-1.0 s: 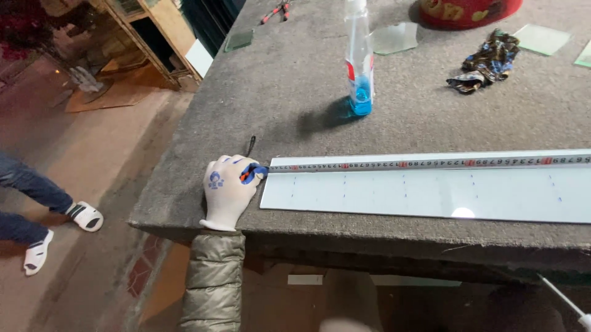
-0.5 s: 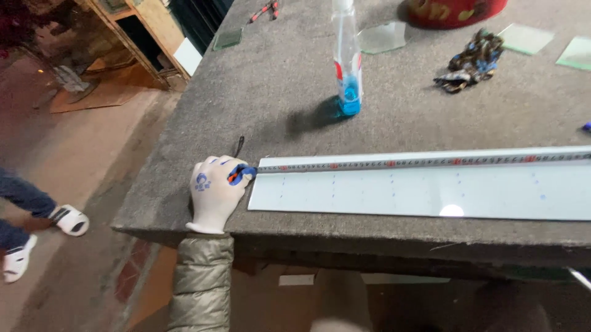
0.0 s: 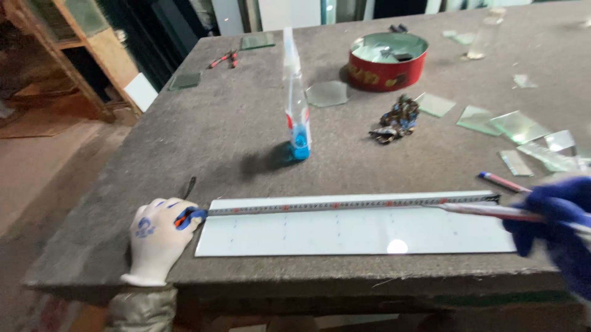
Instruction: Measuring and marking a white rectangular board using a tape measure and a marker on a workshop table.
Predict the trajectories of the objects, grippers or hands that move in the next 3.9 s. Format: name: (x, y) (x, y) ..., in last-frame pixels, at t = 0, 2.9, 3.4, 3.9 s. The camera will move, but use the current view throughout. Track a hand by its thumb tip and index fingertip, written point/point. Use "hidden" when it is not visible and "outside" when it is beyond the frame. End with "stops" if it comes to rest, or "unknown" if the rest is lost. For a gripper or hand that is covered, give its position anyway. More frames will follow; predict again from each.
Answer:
blue and orange tape measure: (187, 219) (170, 228) (178, 228) (175, 228)
red and white marker pen: (494, 211) (463, 195) (406, 204) (401, 205)
left hand: (198, 217)/(197, 212) (181, 220)/(183, 226) (188, 225)/(189, 219) (186, 225)/(188, 220)
right hand: (546, 195)/(530, 200) (483, 178)/(467, 191) (418, 191)/(411, 198) (412, 195)/(406, 203)

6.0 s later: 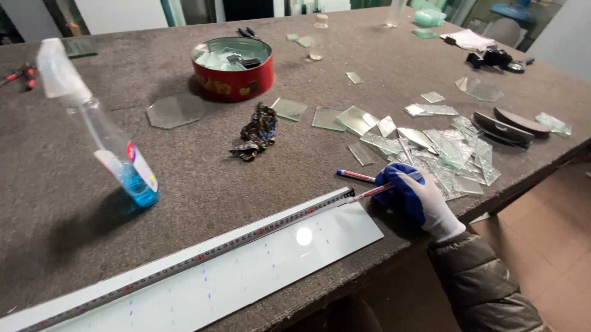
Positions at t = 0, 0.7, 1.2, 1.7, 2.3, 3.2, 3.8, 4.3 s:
red and white marker pen: (377, 191) (374, 192) (374, 193) (380, 184) (374, 167) (222, 244) (217, 246) (217, 249)
right hand: (386, 168)/(382, 179) (379, 173)/(378, 182) (380, 173)/(377, 182) (383, 195)/(388, 178) (381, 160)/(382, 171) (227, 232)/(225, 236) stops

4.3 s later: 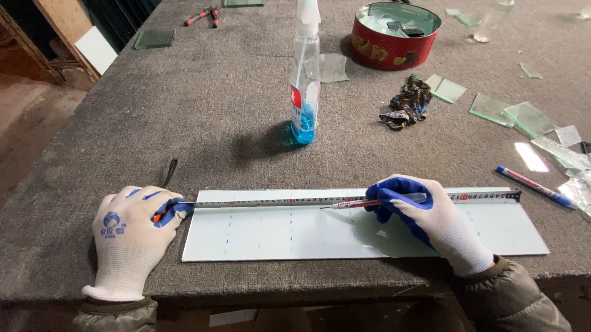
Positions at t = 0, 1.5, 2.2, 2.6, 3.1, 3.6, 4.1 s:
blue and orange tape measure: (169, 213) (174, 211) (164, 239) stops
red and white marker pen: (364, 204) (305, 203) (332, 232) (304, 230) stops
left hand: (181, 210)/(180, 203) (185, 207)/(182, 207) (175, 234)/(171, 234) (173, 231)/(172, 229) stops
right hand: (379, 194)/(368, 197) (315, 193)/(309, 194) (350, 220)/(339, 224) (320, 225)/(309, 220) (321, 221)/(313, 216) (316, 223)/(309, 218) (315, 223)/(309, 219)

